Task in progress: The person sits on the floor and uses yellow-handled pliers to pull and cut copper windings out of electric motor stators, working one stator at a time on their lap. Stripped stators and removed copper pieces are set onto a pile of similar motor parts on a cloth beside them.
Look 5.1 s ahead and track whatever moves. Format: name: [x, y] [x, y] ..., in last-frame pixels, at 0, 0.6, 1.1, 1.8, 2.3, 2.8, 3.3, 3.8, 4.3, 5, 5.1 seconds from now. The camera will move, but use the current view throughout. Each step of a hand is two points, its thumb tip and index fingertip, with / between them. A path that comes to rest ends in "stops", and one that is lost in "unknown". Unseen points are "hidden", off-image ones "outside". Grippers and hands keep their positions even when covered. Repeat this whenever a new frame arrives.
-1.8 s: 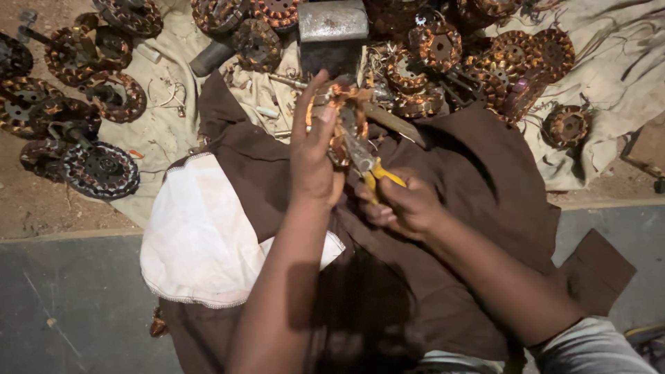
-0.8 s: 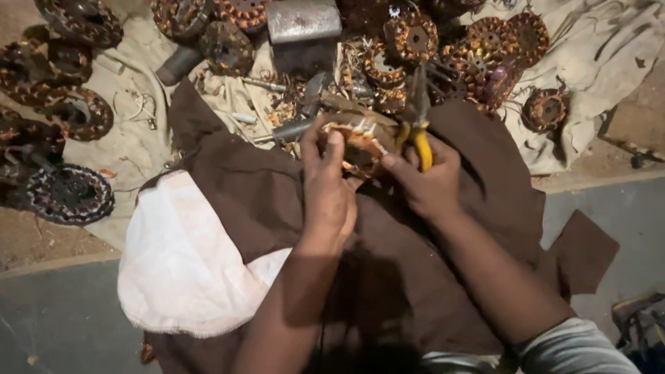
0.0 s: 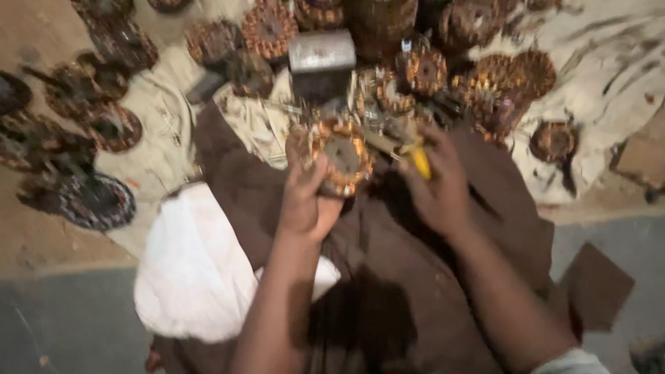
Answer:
yellow-handled pliers: [409, 150] [386, 136] [420, 126] [384, 134] [396, 133] [385, 136] [386, 152] [392, 143] [418, 116] [391, 129] [392, 128]
small copper-wound stator: [337, 156] [337, 145] [345, 144] [343, 143] [334, 134] [328, 132] [330, 127] [329, 129] [371, 149] [343, 137] [344, 134]
left hand: [321, 151]/[308, 121] [318, 127]/[320, 101] [324, 136]/[330, 105] [327, 123]/[323, 102] [336, 128]/[309, 92] [329, 132]/[304, 97] [318, 134]/[304, 87] [322, 134]/[300, 96] [347, 136]/[348, 124] [332, 120]/[325, 90] [333, 122]/[324, 92]
right hand: [405, 161]/[411, 147] [395, 160]/[399, 141] [403, 151]/[395, 145] [388, 162]/[394, 139] [399, 159]/[402, 144] [391, 163]/[394, 144] [402, 163]/[395, 179] [402, 160]/[401, 165] [395, 154]/[395, 137] [400, 153]/[402, 132] [400, 155]/[402, 132]

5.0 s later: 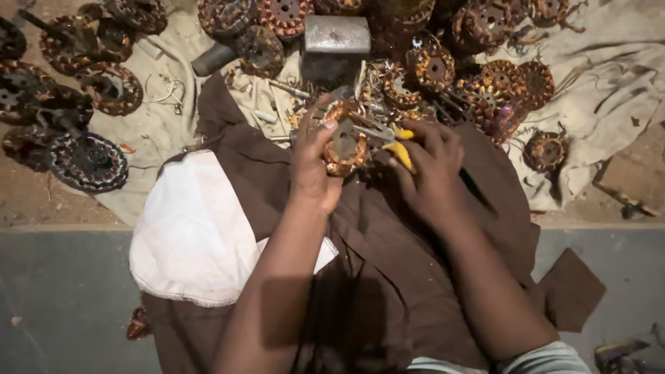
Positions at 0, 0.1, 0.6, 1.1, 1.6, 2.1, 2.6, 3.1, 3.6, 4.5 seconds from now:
yellow-handled pliers: [389, 138] [389, 137] [387, 151] [396, 139] [390, 150] [389, 145] [383, 154] [379, 163] [396, 157] [382, 172]
small copper-wound stator: [341, 140] [342, 138] [347, 139] [345, 133] [340, 128] [332, 123] [331, 122] [325, 124] [332, 134] [322, 125]
left hand: [331, 122]/[328, 92] [332, 125]/[326, 93] [340, 129]/[333, 95] [340, 128]/[328, 92] [355, 134]/[340, 93] [316, 124]/[304, 81] [327, 130]/[305, 81] [286, 125]/[303, 90] [322, 120]/[327, 91] [280, 114]/[308, 92]
right hand: [394, 163]/[399, 142] [394, 164]/[399, 142] [386, 168]/[393, 158] [398, 162]/[405, 143] [390, 171]/[398, 164] [390, 169]/[392, 153] [380, 167]/[381, 166] [403, 167]/[396, 195] [393, 179]/[389, 182] [407, 177]/[403, 202]

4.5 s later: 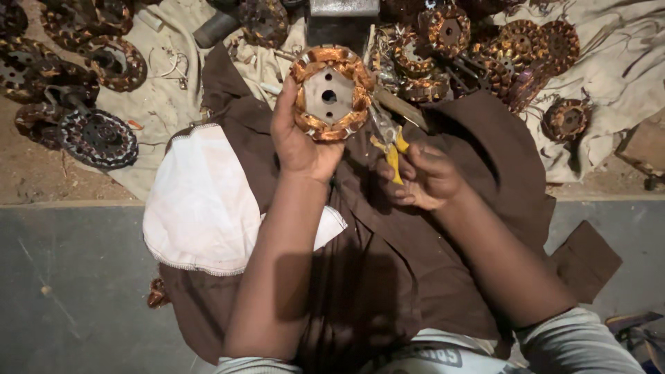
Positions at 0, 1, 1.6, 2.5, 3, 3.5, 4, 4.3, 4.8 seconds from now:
yellow-handled pliers: [392, 143] [384, 118] [381, 133] [372, 155] [385, 134] [378, 145] [393, 134] [375, 126] [384, 133]
small copper-wound stator: [329, 95] [317, 88] [317, 88] [312, 96] [319, 90] [336, 88] [308, 89] [315, 90] [317, 91]
left hand: [286, 84]/[314, 59] [318, 89]/[287, 61] [279, 90]/[278, 42] [261, 92]/[296, 45] [310, 88]/[290, 50] [365, 101]/[329, 55] [261, 88]/[290, 54] [277, 87]/[277, 51] [275, 92]/[283, 52]
right hand: [417, 148]/[413, 174] [383, 145]/[394, 130] [382, 156]/[375, 159] [392, 167]/[388, 185] [389, 156]/[389, 141] [381, 158]/[383, 159] [383, 155]/[388, 149] [377, 152]/[383, 129] [378, 151]/[374, 145]

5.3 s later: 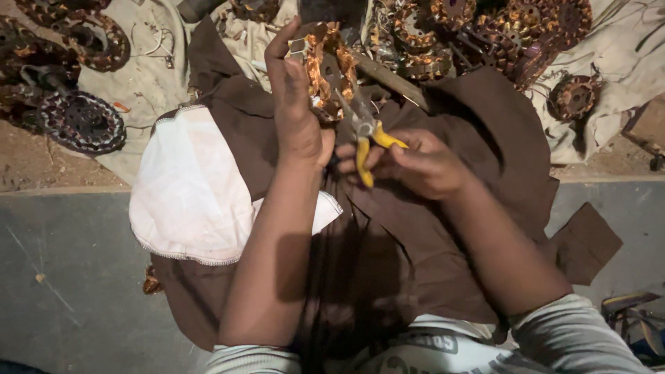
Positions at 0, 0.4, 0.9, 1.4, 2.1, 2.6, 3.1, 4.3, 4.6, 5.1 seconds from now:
yellow-handled pliers: [367, 132] [364, 144] [372, 130] [378, 111] [381, 108] [381, 108] [379, 104] [388, 108] [392, 119] [400, 87]
small copper-wound stator: [323, 73] [338, 73] [337, 73] [327, 71] [318, 68] [316, 69] [310, 71] [321, 71] [327, 76] [322, 76]
left hand: [285, 64]/[296, 31] [287, 73]/[315, 38] [293, 65]/[310, 34] [299, 59]/[301, 30] [309, 57]/[300, 30] [312, 53]/[300, 33] [298, 51]/[285, 34] [319, 56]/[303, 35] [298, 52]/[299, 31] [254, 60]/[301, 24]
right hand: [391, 151]/[368, 162] [399, 149]/[385, 180] [368, 153]/[372, 151] [378, 135]/[384, 120] [380, 132]/[389, 118] [382, 132]/[393, 114] [385, 131]/[392, 111] [374, 145]/[394, 123] [387, 136]/[378, 142] [399, 120]/[403, 96]

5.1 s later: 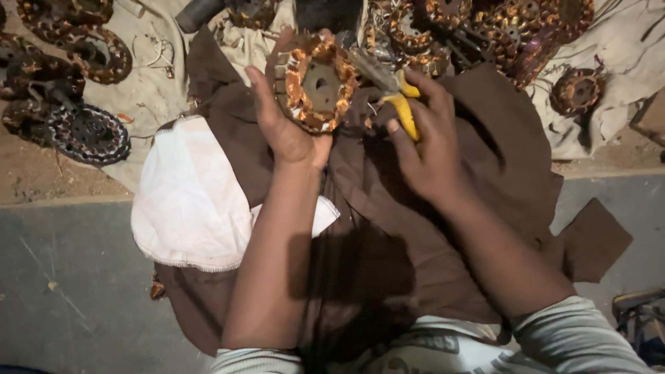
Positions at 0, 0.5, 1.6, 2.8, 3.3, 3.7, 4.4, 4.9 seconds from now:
yellow-handled pliers: [394, 89] [389, 89] [390, 88] [394, 90] [390, 87] [391, 89] [390, 100] [382, 110]
small copper-wound stator: [316, 82] [325, 88] [322, 89] [336, 98] [343, 103] [342, 106] [342, 104] [333, 96]
left hand: [247, 70]/[293, 31] [256, 69]/[307, 36] [249, 72]/[307, 36] [273, 60]/[333, 52] [283, 51]/[356, 56] [291, 53]/[347, 59] [307, 55]/[346, 61] [286, 57]/[332, 46]
right hand: [394, 122]/[397, 98] [387, 124]/[396, 104] [390, 121]/[398, 99] [408, 121]/[407, 96] [416, 118]/[410, 92] [421, 125]/[410, 93] [412, 135]/[400, 118] [409, 153]/[392, 150]

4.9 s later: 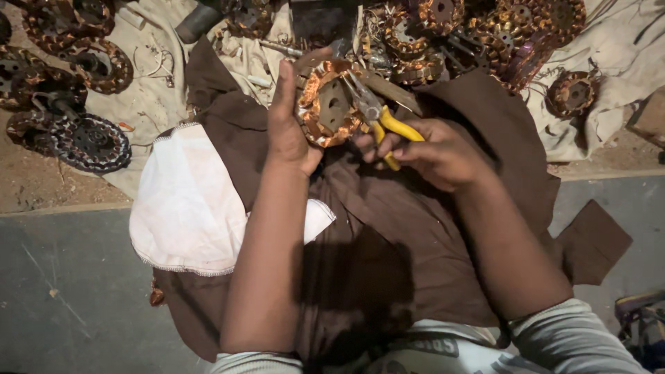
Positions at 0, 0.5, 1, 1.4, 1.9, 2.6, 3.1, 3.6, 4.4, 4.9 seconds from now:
yellow-handled pliers: [376, 115] [368, 118] [466, 70] [415, 76] [404, 78] [399, 86] [373, 103] [380, 94] [373, 102] [367, 102]
small copper-wound stator: [329, 102] [329, 102] [497, 24] [474, 7] stops
left hand: [281, 64]/[326, 54] [325, 75]/[330, 53] [327, 66]/[334, 53] [350, 78]/[350, 68] [365, 97]/[357, 77] outside unknown
right hand: [404, 156]/[388, 154] [386, 139]/[368, 149] [463, 73]/[439, 66] [415, 82]/[395, 82] [409, 91]/[385, 92] [405, 103]/[384, 95] [381, 120]/[362, 124] [381, 111]/[365, 109] [371, 112]/[357, 114] [362, 128]/[351, 129]

